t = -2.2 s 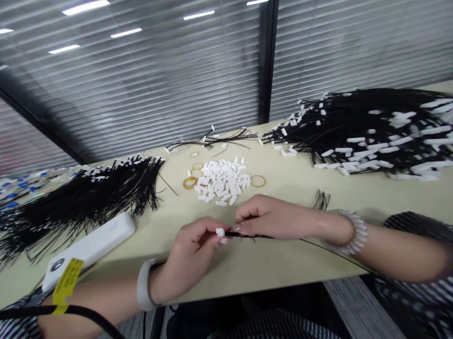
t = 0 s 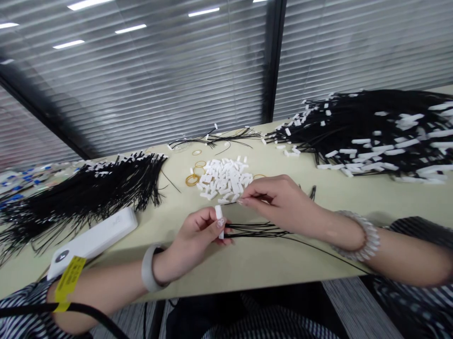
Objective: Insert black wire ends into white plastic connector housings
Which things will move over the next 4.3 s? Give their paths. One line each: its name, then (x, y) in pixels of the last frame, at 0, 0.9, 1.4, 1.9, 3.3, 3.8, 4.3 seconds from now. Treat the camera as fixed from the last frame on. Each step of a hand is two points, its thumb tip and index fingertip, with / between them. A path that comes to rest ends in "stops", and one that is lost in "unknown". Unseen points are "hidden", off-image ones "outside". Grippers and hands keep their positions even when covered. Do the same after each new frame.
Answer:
small white connector housing: (219, 212) (222, 218) (223, 223) (220, 213) (215, 209) (217, 210) (218, 212)
bunch of black wires with white end connector: (269, 230) (270, 244) (271, 249) (271, 239) (270, 222) (261, 227) (262, 229)
left hand: (226, 220)/(227, 226) (232, 230)/(230, 236) (236, 234)/(230, 243) (230, 224)/(228, 230) (225, 215)/(224, 222) (228, 217)/(227, 224) (231, 221)/(227, 227)
right hand: (246, 201)/(243, 206) (253, 214)/(249, 213) (240, 214)/(245, 220) (243, 191)/(242, 195) (296, 133)/(287, 129) (245, 198)/(250, 208) (244, 198)/(255, 211)

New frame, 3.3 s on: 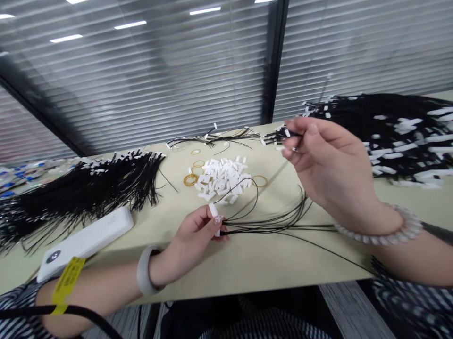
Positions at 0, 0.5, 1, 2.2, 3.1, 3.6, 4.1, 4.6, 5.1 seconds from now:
bunch of black wires with white end connector: (269, 225) (260, 229) (261, 231) (266, 226) (252, 231) (249, 235) (262, 227) (268, 225) (261, 238)
right hand: (298, 134)/(289, 130) (244, 200)/(249, 210) (243, 200)/(254, 213) (258, 181)/(264, 183) (237, 217)/(256, 229) (237, 220)/(256, 232) (260, 193)/(261, 199) (314, 126)/(317, 90) (245, 201)/(240, 204)

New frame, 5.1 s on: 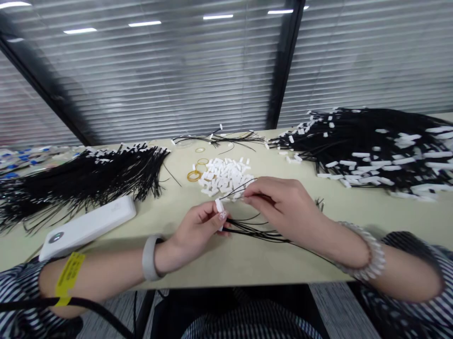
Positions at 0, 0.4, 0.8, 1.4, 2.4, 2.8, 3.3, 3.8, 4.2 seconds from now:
small white connector housing: (219, 205) (223, 209) (224, 213) (223, 212) (216, 205) (214, 202) (219, 205) (222, 211) (224, 216)
bunch of black wires with white end connector: (263, 233) (261, 236) (262, 239) (269, 241) (249, 228) (264, 226) (266, 228) (261, 233) (260, 239)
left hand: (231, 214)/(228, 221) (234, 219)/(231, 225) (237, 223)/(231, 231) (236, 223)/(229, 230) (229, 212)/(225, 218) (227, 209)/(225, 214) (229, 213)/(227, 219) (234, 220)/(229, 227) (235, 225)/(231, 235)
right hand: (250, 196)/(245, 199) (240, 199)/(239, 205) (244, 205)/(239, 210) (244, 203)/(238, 204) (242, 217)/(251, 222) (277, 175)/(279, 182) (273, 170)/(271, 150) (244, 203)/(248, 213) (240, 206)/(245, 214)

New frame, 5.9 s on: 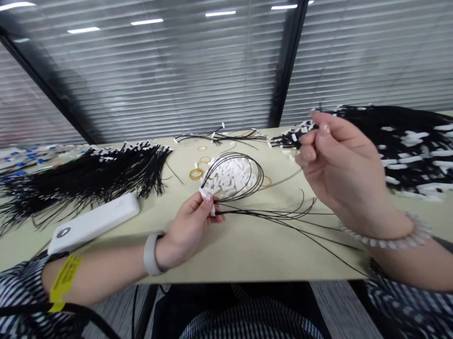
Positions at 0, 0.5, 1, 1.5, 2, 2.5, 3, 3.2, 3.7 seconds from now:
small white connector housing: (205, 194) (217, 205) (220, 207) (222, 210) (214, 200) (212, 199) (217, 202) (220, 205) (222, 208)
bunch of black wires with white end connector: (255, 211) (257, 226) (258, 228) (253, 234) (236, 217) (255, 209) (257, 216) (255, 220) (255, 222)
left hand: (216, 197)/(216, 202) (229, 213)/(226, 220) (233, 215)/(228, 223) (236, 219)/(230, 226) (226, 204)/(222, 213) (223, 202)/(221, 210) (229, 209)/(226, 215) (231, 213)/(227, 219) (233, 217)/(228, 224)
right hand: (310, 137)/(307, 119) (249, 198)/(245, 203) (248, 197)/(244, 203) (245, 206)/(243, 211) (242, 218)/(254, 222) (277, 164)/(270, 159) (255, 184)/(250, 183) (246, 197)/(248, 205) (246, 195)/(249, 208)

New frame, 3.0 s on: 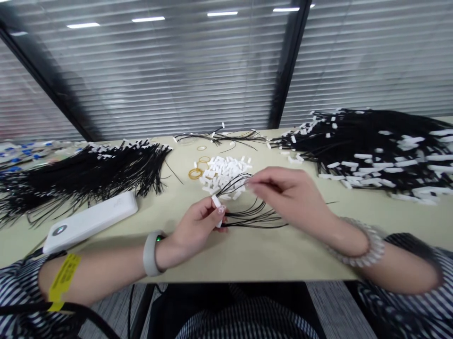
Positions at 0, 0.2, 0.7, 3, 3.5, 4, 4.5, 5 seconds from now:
small white connector housing: (217, 202) (219, 204) (221, 207) (211, 203) (210, 198) (211, 199) (206, 195) (207, 194)
bunch of black wires with white end connector: (256, 216) (254, 220) (254, 222) (266, 211) (260, 207) (255, 204) (249, 197) (248, 203)
left hand: (229, 209)/(225, 214) (231, 213)/(226, 219) (233, 217)/(227, 224) (221, 209)/(222, 213) (220, 203)/(219, 210) (220, 202)/(219, 210) (214, 197)/(214, 205) (219, 198)/(217, 206)
right hand: (255, 184)/(249, 183) (246, 197)/(247, 205) (245, 195)/(248, 208) (239, 217)/(245, 224) (239, 219)/(223, 216) (252, 189)/(257, 197) (288, 154)/(278, 144) (256, 192)/(246, 195)

